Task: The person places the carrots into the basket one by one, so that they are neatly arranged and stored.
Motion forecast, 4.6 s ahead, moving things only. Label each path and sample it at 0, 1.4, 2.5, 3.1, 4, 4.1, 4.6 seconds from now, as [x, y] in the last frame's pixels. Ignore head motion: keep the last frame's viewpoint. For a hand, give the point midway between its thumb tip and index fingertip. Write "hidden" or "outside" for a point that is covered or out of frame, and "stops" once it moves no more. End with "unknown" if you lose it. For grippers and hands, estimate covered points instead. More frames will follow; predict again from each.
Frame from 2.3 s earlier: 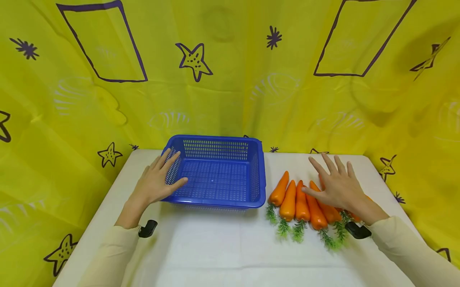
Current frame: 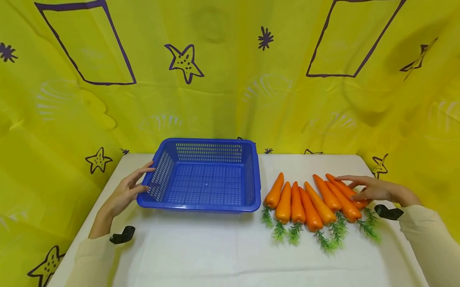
orange toy carrot with green leaves: [348, 191] [349, 168] [280, 146] [224, 154] [180, 173] [179, 175] [175, 178]
right hand: [347, 189] [347, 164] [279, 142] [221, 148] [177, 170] [175, 172] [173, 174]

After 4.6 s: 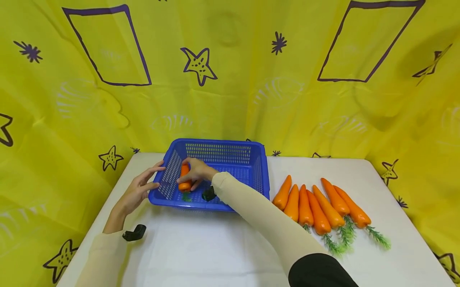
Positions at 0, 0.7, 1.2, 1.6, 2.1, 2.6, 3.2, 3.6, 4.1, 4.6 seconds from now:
right hand: [182, 174] [181, 173] [190, 169] [212, 164] [254, 161] [305, 161] [339, 171] [353, 181] [354, 196] [352, 200]

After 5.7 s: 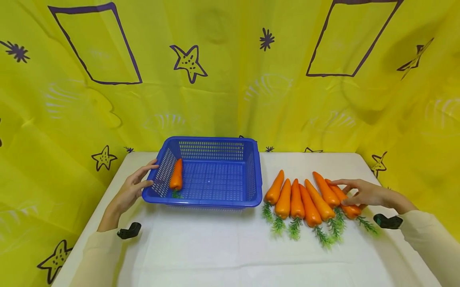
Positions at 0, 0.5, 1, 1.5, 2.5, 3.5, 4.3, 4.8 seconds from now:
orange toy carrot with green leaves: [344, 201] [350, 191] [355, 178] [355, 173] [317, 161] [244, 152] [200, 167] [192, 173]
right hand: [340, 193] [346, 184] [350, 171] [352, 166] [315, 156] [240, 147] [196, 163] [188, 169]

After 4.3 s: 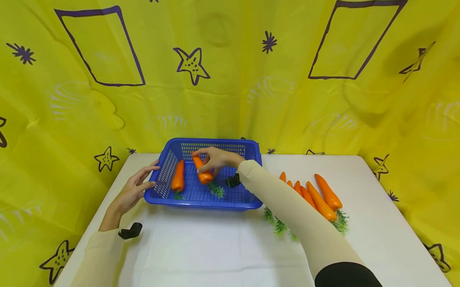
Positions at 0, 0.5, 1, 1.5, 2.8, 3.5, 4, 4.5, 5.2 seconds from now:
orange toy carrot with green leaves: [202, 169] [194, 175] [190, 177] stops
right hand: [198, 165] [190, 170] [186, 172] [186, 173] [196, 168] [239, 158] [280, 156] [316, 164] [326, 177]

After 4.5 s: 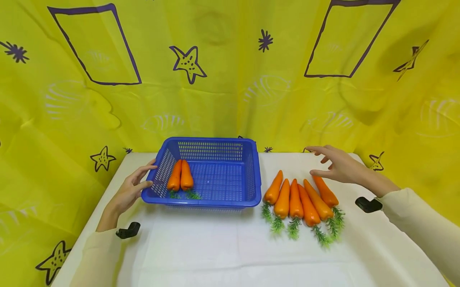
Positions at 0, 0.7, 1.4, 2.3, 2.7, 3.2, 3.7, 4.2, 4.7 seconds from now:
orange toy carrot with green leaves: [325, 191] [325, 191] [324, 190] [324, 190] [325, 191] [329, 187] [334, 170] [326, 153] [297, 144]
right hand: [312, 162] [322, 174] [324, 185] [322, 186] [322, 186] [325, 182] [329, 164] [321, 148] [293, 138]

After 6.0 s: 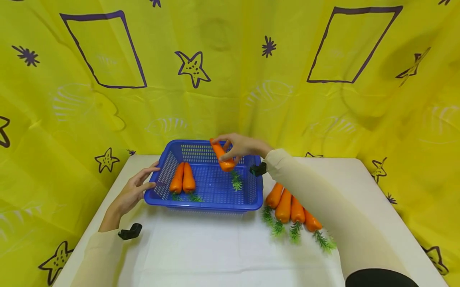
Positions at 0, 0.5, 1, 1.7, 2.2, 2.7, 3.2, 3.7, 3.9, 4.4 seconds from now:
orange toy carrot with green leaves: [222, 156] [209, 166] [202, 174] [199, 178] stops
right hand: [219, 152] [205, 162] [199, 170] [195, 174] [195, 174] [194, 173] [199, 175] [202, 171] [206, 166] [235, 156]

